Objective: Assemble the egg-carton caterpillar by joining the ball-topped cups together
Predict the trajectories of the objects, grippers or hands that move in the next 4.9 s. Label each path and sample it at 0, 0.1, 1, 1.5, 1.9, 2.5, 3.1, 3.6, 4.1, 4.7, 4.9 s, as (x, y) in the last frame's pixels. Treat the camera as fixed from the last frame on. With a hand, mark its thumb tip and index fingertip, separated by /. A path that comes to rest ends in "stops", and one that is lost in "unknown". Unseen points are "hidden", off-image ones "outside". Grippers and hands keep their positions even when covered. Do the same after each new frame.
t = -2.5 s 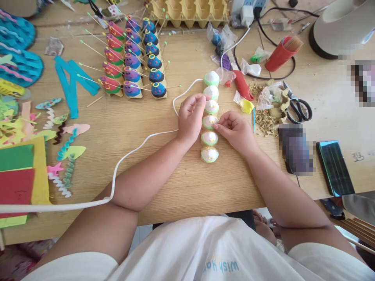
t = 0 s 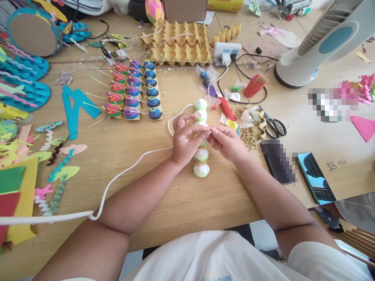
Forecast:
left hand: (209, 131)/(208, 130) (210, 132)/(208, 130) (194, 120)/(197, 118) (199, 121)/(200, 121) (207, 129)/(209, 126) (212, 132)/(211, 125) (206, 125)/(205, 127) (200, 121)/(203, 127) (206, 127)/(206, 125) (211, 130)/(211, 126) (211, 130)/(208, 128)
right hand: (211, 128)/(206, 135) (211, 129)/(208, 136) (212, 126)/(213, 130) (215, 122)/(213, 133) (212, 126)/(212, 130) (214, 123)/(213, 137) (209, 130)/(208, 122) (214, 125)/(214, 131) (214, 125)/(214, 128) (211, 126)/(211, 135) (210, 127)/(210, 136)

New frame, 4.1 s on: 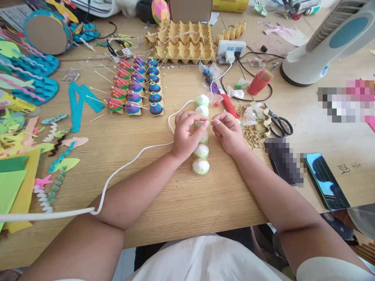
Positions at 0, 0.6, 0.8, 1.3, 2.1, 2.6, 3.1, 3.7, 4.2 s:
small piece of yellow clay: (211, 122) (211, 124) (211, 124) (218, 120) (211, 122) stops
right hand: (214, 118)/(215, 124) (211, 119)/(212, 131) (211, 120)/(211, 131) (221, 116)/(222, 118) (212, 120)/(214, 125) (212, 119)/(213, 124) (213, 115)/(213, 125) (217, 112)/(213, 128) (216, 114)/(213, 130)

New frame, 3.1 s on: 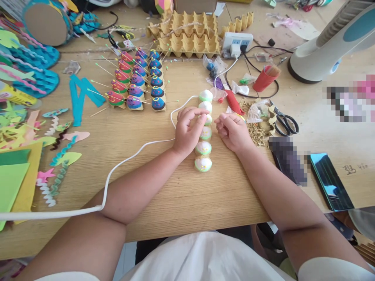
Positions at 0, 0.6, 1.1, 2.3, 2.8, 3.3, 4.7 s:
small piece of yellow clay: (217, 119) (218, 118) (216, 120) (212, 119) (212, 118) (209, 120) (206, 123)
left hand: (205, 113)/(209, 115) (211, 116)/(211, 118) (215, 120)/(212, 120) (211, 116)/(208, 119) (210, 115)/(208, 118) unknown
right hand: (218, 111)/(217, 122) (221, 108)/(217, 125) (220, 110)/(216, 127) (213, 117)/(214, 122) (214, 116)/(215, 121) (203, 120)/(209, 124) (201, 120)/(210, 125)

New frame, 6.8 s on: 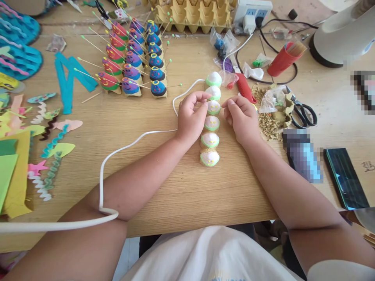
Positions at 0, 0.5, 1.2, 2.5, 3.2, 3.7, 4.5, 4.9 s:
small piece of yellow clay: (226, 108) (235, 109) (230, 117) (222, 106) (224, 107) (223, 103) hidden hidden
left hand: (209, 94)/(209, 97) (221, 106)/(217, 100) (228, 118)/(221, 111) (218, 106)/(216, 103) (221, 107)/(220, 103) (221, 105)/(221, 102) (192, 82)/(196, 87) (198, 87)/(202, 94)
right hand: (226, 94)/(223, 107) (282, 76)/(247, 79) (273, 91)/(226, 82) (223, 107)/(221, 108) (222, 109)/(219, 111) (227, 104)/(223, 109) (231, 95)/(231, 99) (220, 104)/(220, 109)

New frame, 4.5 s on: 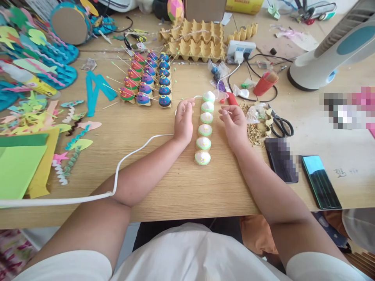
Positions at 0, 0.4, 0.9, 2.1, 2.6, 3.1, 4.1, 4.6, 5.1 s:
egg-carton strip with white and green balls: (206, 127) (204, 130) (207, 130) (204, 138) stops
left hand: (191, 97)/(194, 101) (195, 101)/(198, 107) (193, 106)/(197, 111) (200, 99)/(203, 100) (205, 102)/(206, 103) (206, 104)/(208, 106) (207, 102)/(209, 106) (211, 107)/(211, 108) (214, 109)/(211, 112)
right hand: (221, 108)/(222, 111) (212, 114)/(213, 119) (216, 113)/(218, 119) (218, 102)/(215, 116) (211, 104)/(210, 112) (211, 106)/(211, 111) (213, 105)/(211, 114) (215, 103)/(210, 118) (216, 104)/(211, 119)

